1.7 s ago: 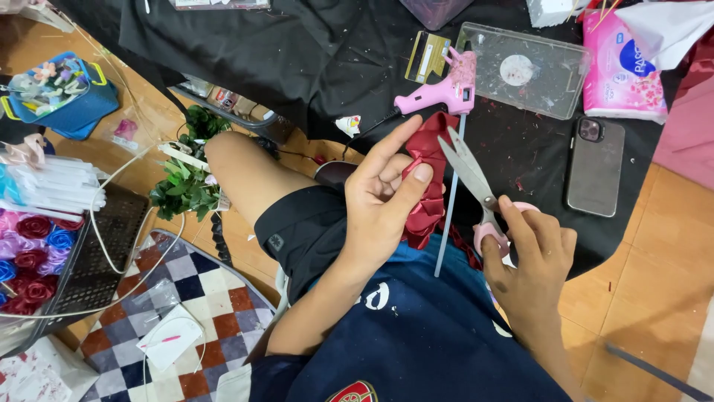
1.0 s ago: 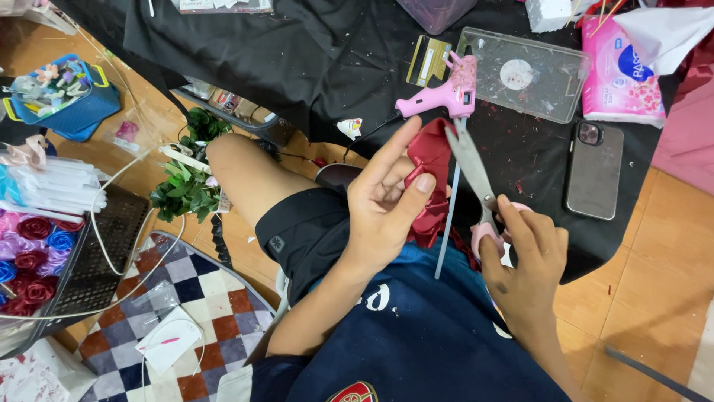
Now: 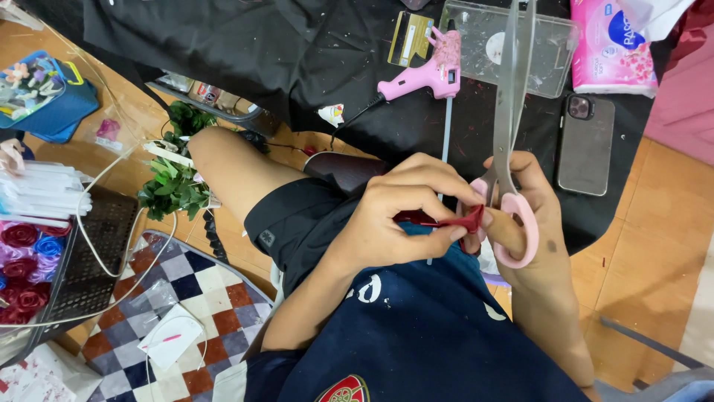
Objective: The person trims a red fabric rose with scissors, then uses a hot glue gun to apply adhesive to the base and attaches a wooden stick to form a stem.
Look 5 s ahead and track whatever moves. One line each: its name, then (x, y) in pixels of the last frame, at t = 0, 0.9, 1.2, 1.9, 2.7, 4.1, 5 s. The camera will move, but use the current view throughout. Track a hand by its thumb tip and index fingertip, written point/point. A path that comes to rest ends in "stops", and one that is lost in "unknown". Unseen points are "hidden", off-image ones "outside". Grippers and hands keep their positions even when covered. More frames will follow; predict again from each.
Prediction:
pink-handled scissors: (503, 165) (487, 224) (479, 239) (474, 248) (472, 244) (470, 247) (500, 173)
red satin petal strip: (455, 220) (417, 202) (414, 185) (413, 187) (411, 183) (411, 183) (425, 179)
left hand: (468, 228)/(455, 230) (431, 210)/(403, 217) (420, 183)/(408, 196) (416, 191)/(402, 203) (415, 186)/(402, 200) (417, 183)/(405, 194) (430, 163)/(430, 163)
right hand: (475, 212)/(487, 171) (462, 269)/(495, 220) (471, 267)/(485, 235) (457, 277)/(475, 243) (467, 273)/(479, 239) (456, 281)/(470, 243) (434, 213)/(463, 176)

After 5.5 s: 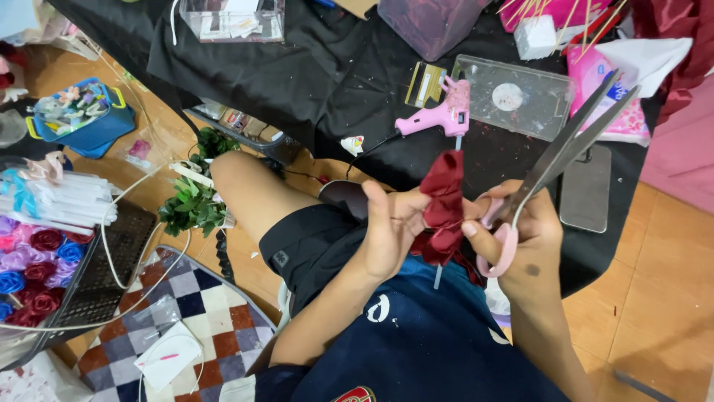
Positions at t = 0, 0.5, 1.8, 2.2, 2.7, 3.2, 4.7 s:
pink-handled scissors: (520, 197) (561, 173) (485, 238) (490, 239) (480, 243) (477, 228) (488, 230)
red satin petal strip: (443, 209) (476, 170) (414, 189) (421, 186) (409, 188) (406, 177) (414, 179)
left hand: (367, 183)/(461, 213) (470, 222)/(466, 206) (429, 204)/(432, 185) (428, 195)/(434, 185) (405, 170)/(414, 191) (404, 171)/(405, 148) (415, 186)/(417, 164)
right hand: (466, 223)/(498, 192) (493, 188)/(528, 172) (477, 254)/(492, 234) (472, 256)/(494, 262) (464, 266)/(484, 245) (467, 237)/(485, 228) (481, 227)/(496, 227)

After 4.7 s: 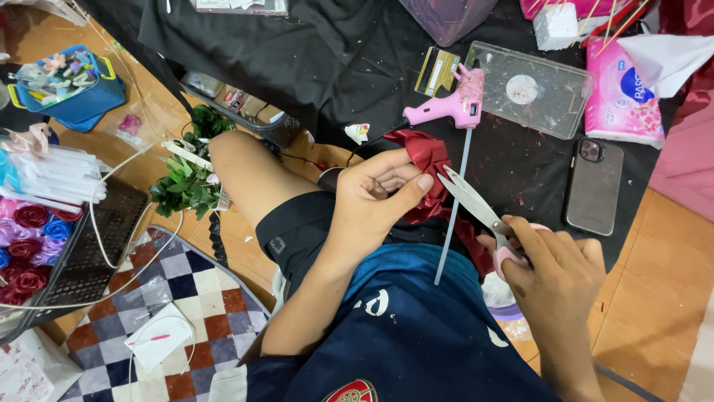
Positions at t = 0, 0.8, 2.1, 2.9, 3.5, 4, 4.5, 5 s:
pink-handled scissors: (499, 228) (500, 228) (524, 207) (508, 226) (499, 237) (500, 237) (512, 238) (505, 238)
red satin petal strip: (428, 173) (432, 172) (465, 199) (447, 182) (431, 178) (422, 182) stops
left hand: (430, 180)/(433, 156) (428, 181)/(422, 149) (457, 197)/(456, 162) (446, 197)/(454, 193) (435, 185)/(447, 189) stops
right hand: (491, 225)/(508, 226) (486, 229)/(508, 222) (465, 229)/(496, 204) (472, 265)/(484, 213) (490, 247)/(503, 225) (479, 250)/(506, 224) (481, 264)/(510, 239) (482, 251)/(508, 240)

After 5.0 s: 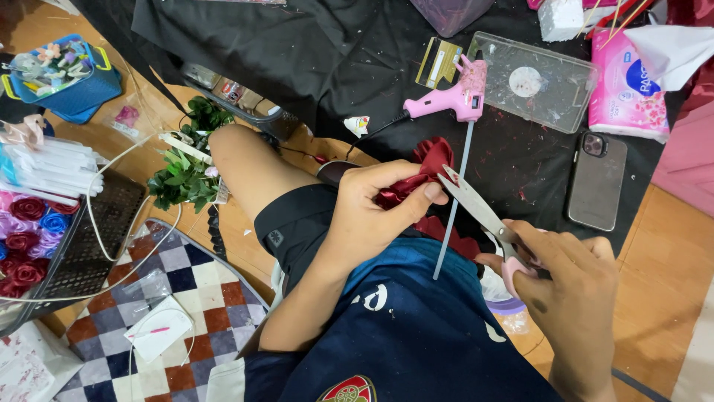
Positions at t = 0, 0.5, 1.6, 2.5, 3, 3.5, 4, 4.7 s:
pink-handled scissors: (504, 234) (516, 235) (514, 238) (513, 238) (513, 238) (540, 235) (517, 224) (505, 181)
red satin petal strip: (424, 175) (426, 176) (419, 189) (420, 191) (419, 191) (411, 159) (410, 178) (437, 177)
left hand: (436, 185)/(444, 190) (437, 186)/(441, 188) (438, 193)/(424, 197) (442, 194)/(437, 190) (442, 194)/(436, 186) (423, 166)/(431, 152) (403, 151)/(432, 130) (427, 189)/(446, 184)
right hand: (481, 248)/(508, 236) (483, 258)/(518, 246) (491, 260)/(525, 225) (488, 249)/(520, 235) (491, 246)/(521, 243) (496, 259)/(523, 231) (476, 250)/(503, 218) (447, 203)/(474, 179)

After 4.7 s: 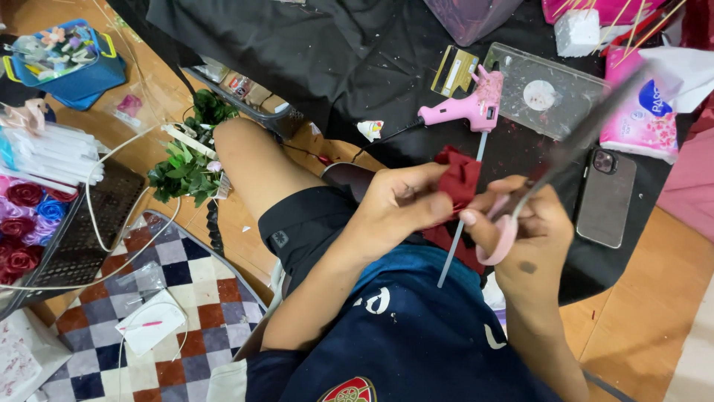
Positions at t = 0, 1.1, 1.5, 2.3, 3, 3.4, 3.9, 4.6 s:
pink-handled scissors: (522, 195) (510, 232) (530, 231) (527, 237) (546, 238) (519, 234) (514, 234) (511, 226)
red satin petal strip: (455, 188) (424, 181) (428, 178) (428, 186) (429, 176) (415, 172) (440, 163) (445, 167)
left hand: (449, 201)/(465, 196) (434, 186)/(435, 181) (438, 188)/(445, 180) (440, 187)/(439, 182) (443, 180)/(440, 171) (402, 137)/(431, 131) (430, 189)/(419, 114) (432, 188)/(430, 121)
right hand: (462, 213)/(491, 191) (494, 236)/(524, 226) (496, 257)/(530, 235) (513, 252)/(536, 251) (505, 266)/(544, 246) (485, 262)/(511, 236) (496, 247)/(518, 241) (489, 229)/(520, 229)

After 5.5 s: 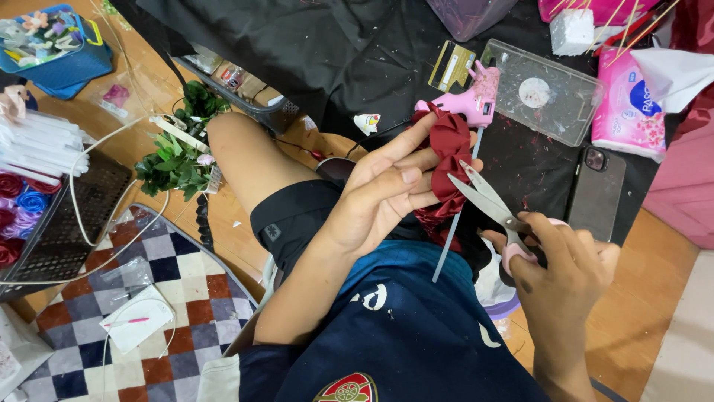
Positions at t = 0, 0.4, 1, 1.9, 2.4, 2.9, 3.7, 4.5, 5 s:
pink-handled scissors: (510, 222) (511, 221) (532, 226) (513, 238) stops
left hand: (419, 172)/(439, 113) (415, 175)/(433, 118) (421, 176)/(439, 112) (443, 182)/(400, 87) (441, 185)/(419, 95) (437, 180)/(420, 99) (434, 181)/(417, 99) (437, 186)/(428, 105) (438, 190)/(430, 111)
right hand: (486, 228)/(523, 223) (494, 222)/(516, 231) (493, 238)/(528, 237) (493, 248)/(519, 240) (497, 237)/(528, 235) (501, 239)/(523, 250) (500, 237)/(528, 245) (496, 239)/(521, 246) (494, 243)/(519, 246)

